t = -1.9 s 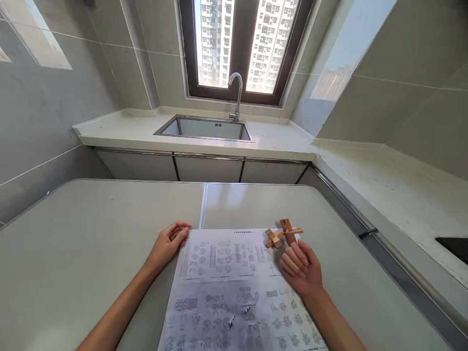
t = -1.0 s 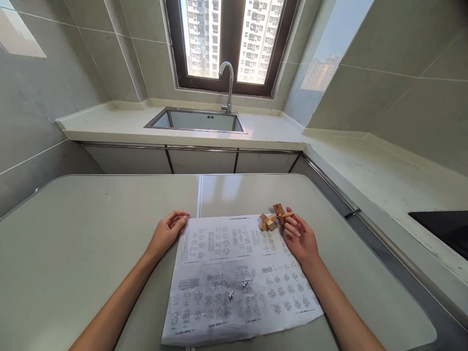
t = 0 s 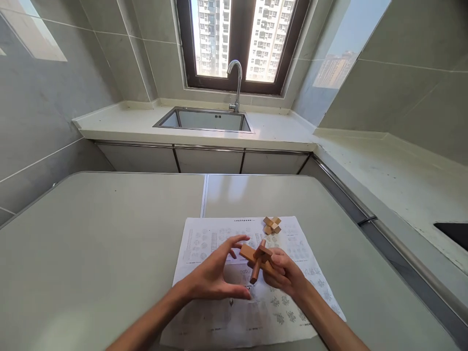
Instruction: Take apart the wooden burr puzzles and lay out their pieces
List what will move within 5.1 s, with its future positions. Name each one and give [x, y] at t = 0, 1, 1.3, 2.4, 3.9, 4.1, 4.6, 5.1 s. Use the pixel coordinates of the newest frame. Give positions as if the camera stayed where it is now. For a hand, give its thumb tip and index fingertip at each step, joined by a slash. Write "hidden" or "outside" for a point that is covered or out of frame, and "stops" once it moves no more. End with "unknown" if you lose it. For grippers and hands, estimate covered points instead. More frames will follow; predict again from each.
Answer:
flat notched wooden slat: [258, 256] [239, 247] [240, 246] [239, 251] [240, 251] [240, 251] [238, 248] [245, 232]
flat slotted wooden slat: [251, 254] [230, 253] [232, 252] [236, 255] [236, 254] [236, 254] [235, 253] [226, 237]
flat notched wooden slat: [257, 263] [237, 254] [238, 254] [238, 262] [239, 265] [240, 265] [238, 262] [225, 242]
left hand: [249, 298]/[249, 238] [248, 280]/[238, 235] [250, 278]/[241, 234] [247, 282]/[239, 234] [247, 290]/[240, 238] [248, 289]/[240, 239] [246, 283]/[238, 239] [211, 234]/[226, 230]
right hand: [271, 255]/[282, 270] [247, 248]/[244, 248] [248, 248]/[245, 249] [251, 257]/[246, 251] [244, 266]/[240, 264] [245, 265]/[240, 264] [247, 260]/[241, 258] [255, 247]/[253, 240]

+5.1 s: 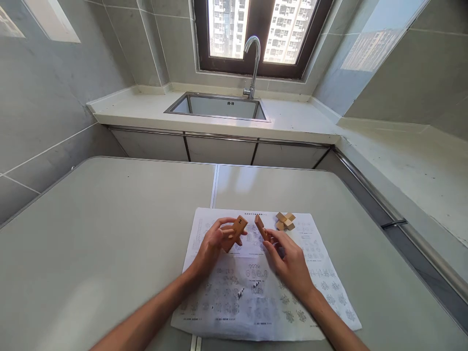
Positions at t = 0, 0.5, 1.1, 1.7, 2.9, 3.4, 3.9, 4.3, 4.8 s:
flat notched wooden slat: [261, 228] [254, 235] [247, 238] stops
flat slotted wooden slat: [237, 229] [225, 228] [242, 240] [258, 250] [264, 245] [262, 240] stops
flat notched wooden slat: [235, 234] [233, 229] [245, 240] [251, 252] [257, 265] [249, 256] stops
left hand: [222, 226]/[236, 222] [216, 215]/[240, 220] [230, 226]/[252, 231] [247, 249]/[256, 240] [261, 284]/[264, 248] [253, 262]/[249, 275] stops
right hand: [266, 241]/[263, 234] [264, 243]/[258, 236] [262, 244]/[256, 233] [256, 259]/[251, 237] [263, 254]/[256, 243] [263, 251]/[266, 232] [263, 251]/[260, 246] [263, 251]/[262, 249] [266, 248]/[261, 244]

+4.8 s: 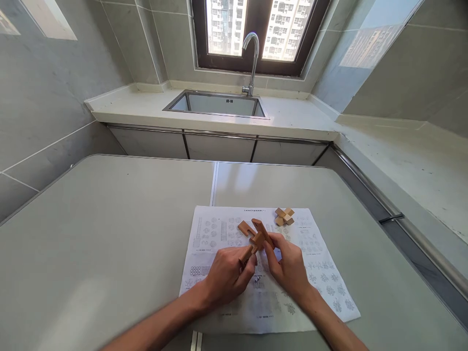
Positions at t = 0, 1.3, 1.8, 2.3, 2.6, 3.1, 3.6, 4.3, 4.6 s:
flat notched wooden slat: [248, 231] [248, 231] [248, 231] [248, 231] [248, 231] [252, 249] [221, 221] [201, 221] [201, 221]
flat slotted wooden slat: [262, 233] [270, 223] [262, 229] [261, 227] [258, 229] [255, 245] [220, 213] [200, 212] [200, 212]
flat notched wooden slat: [249, 253] [251, 252] [241, 246] [241, 244] [242, 245] [245, 260] [220, 230] [203, 231] [203, 231]
left hand: [252, 257]/[252, 270] [250, 255]/[241, 272] [244, 243]/[237, 253] [238, 238]/[233, 234] [239, 239]/[238, 229] [257, 271]/[261, 241] [230, 227]/[218, 210] [259, 285]/[272, 257] [260, 283]/[270, 255]
right hand: [266, 242]/[261, 240] [273, 231]/[269, 232] [267, 233]/[263, 233] [269, 232]/[265, 224] [267, 233]/[261, 228] [261, 238]/[256, 232] [262, 239]/[258, 232] [263, 240]/[257, 237] [263, 239]/[256, 238]

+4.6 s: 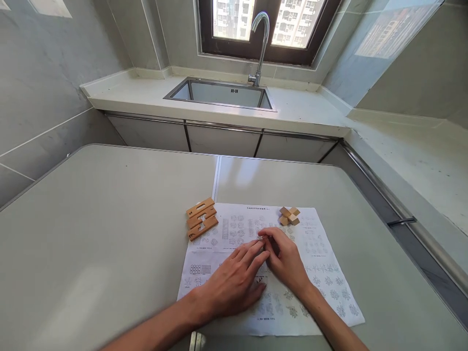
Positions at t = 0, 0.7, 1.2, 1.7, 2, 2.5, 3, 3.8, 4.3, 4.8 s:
light notched wooden block: [290, 216] [290, 216] [290, 216] [290, 216] [290, 216] [290, 216] [291, 216] [263, 241] [254, 260] [263, 267]
light notched wooden block: [290, 216] [290, 216] [290, 216] [290, 216] [290, 216] [290, 216] [291, 216] [267, 238] [251, 259] [251, 266]
light notched wooden block: [290, 216] [290, 216] [290, 216] [290, 216] [290, 216] [290, 216] [291, 216] [267, 246] [254, 265] [256, 271]
left hand: [261, 283]/[273, 255] [261, 282]/[275, 256] [261, 282]/[274, 256] [261, 282]/[274, 256] [262, 282]/[273, 256] [262, 281]/[274, 255] [262, 282]/[273, 256] [262, 266]/[250, 233] [271, 290]/[265, 246] [271, 302]/[268, 244]
right hand: [266, 238]/[259, 237] [266, 238]/[259, 237] [266, 238]/[259, 237] [266, 238]/[259, 237] [266, 238]/[259, 237] [267, 236]/[260, 235] [277, 229]/[292, 214] [282, 234]/[275, 245] [266, 253]/[260, 256] [261, 265]/[253, 264]

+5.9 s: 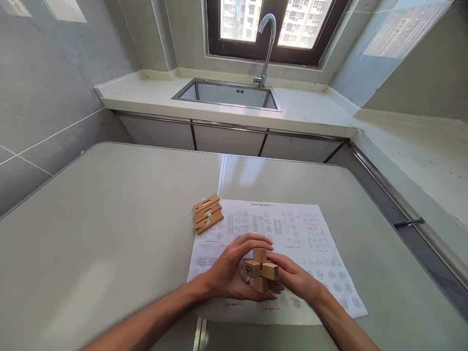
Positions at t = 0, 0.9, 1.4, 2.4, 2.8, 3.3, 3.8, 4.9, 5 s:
light notched wooden block: [268, 270] [266, 258] [266, 260] [264, 253] [266, 259] [255, 250] [260, 237] hidden hidden
light notched wooden block: [254, 268] [255, 252] [255, 253] [253, 245] [254, 251] [247, 234] [248, 233] [254, 240] [254, 240]
light notched wooden block: [260, 273] [260, 265] [259, 268] [256, 259] [258, 265] [246, 246] [250, 247] [254, 252] [254, 253]
left hand: [277, 313]/[272, 254] [277, 290]/[270, 245] [275, 295]/[272, 245] [274, 283]/[270, 236] [274, 298]/[271, 241] [262, 260]/[257, 228] [268, 260]/[259, 227] [272, 270]/[270, 236] [272, 271]/[271, 236]
right hand: [265, 266]/[258, 278] [263, 257]/[259, 258] [260, 258]/[257, 264] [261, 257]/[253, 237] [279, 253]/[248, 238] [257, 254]/[258, 233] [257, 248]/[260, 228] [262, 251]/[256, 247] [262, 252]/[256, 250]

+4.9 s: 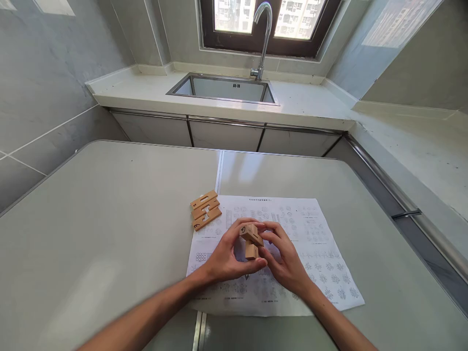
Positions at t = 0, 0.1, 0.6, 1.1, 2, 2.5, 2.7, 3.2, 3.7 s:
light notched wooden block: [251, 235] [251, 235] [259, 243] [266, 254] [273, 263] [284, 265] [281, 238] [272, 226] [261, 235]
light notched wooden block: [251, 248] [251, 249] [251, 253] [257, 270] [264, 277] [252, 243] [254, 242] [248, 237] [247, 236]
left hand: [269, 264]/[267, 231] [269, 265]/[268, 231] [268, 278]/[269, 233] [272, 306]/[272, 248] [277, 316]/[277, 255] [267, 265]/[258, 235] [267, 259]/[259, 226] [257, 251]/[250, 225] [255, 251]/[252, 219]
right hand: [259, 246]/[253, 242] [259, 247]/[253, 245] [269, 243]/[268, 263] [274, 248]/[278, 272] [281, 256]/[282, 274] [294, 260]/[296, 281] [290, 237]/[294, 262] [276, 233]/[287, 246] [264, 246]/[274, 254]

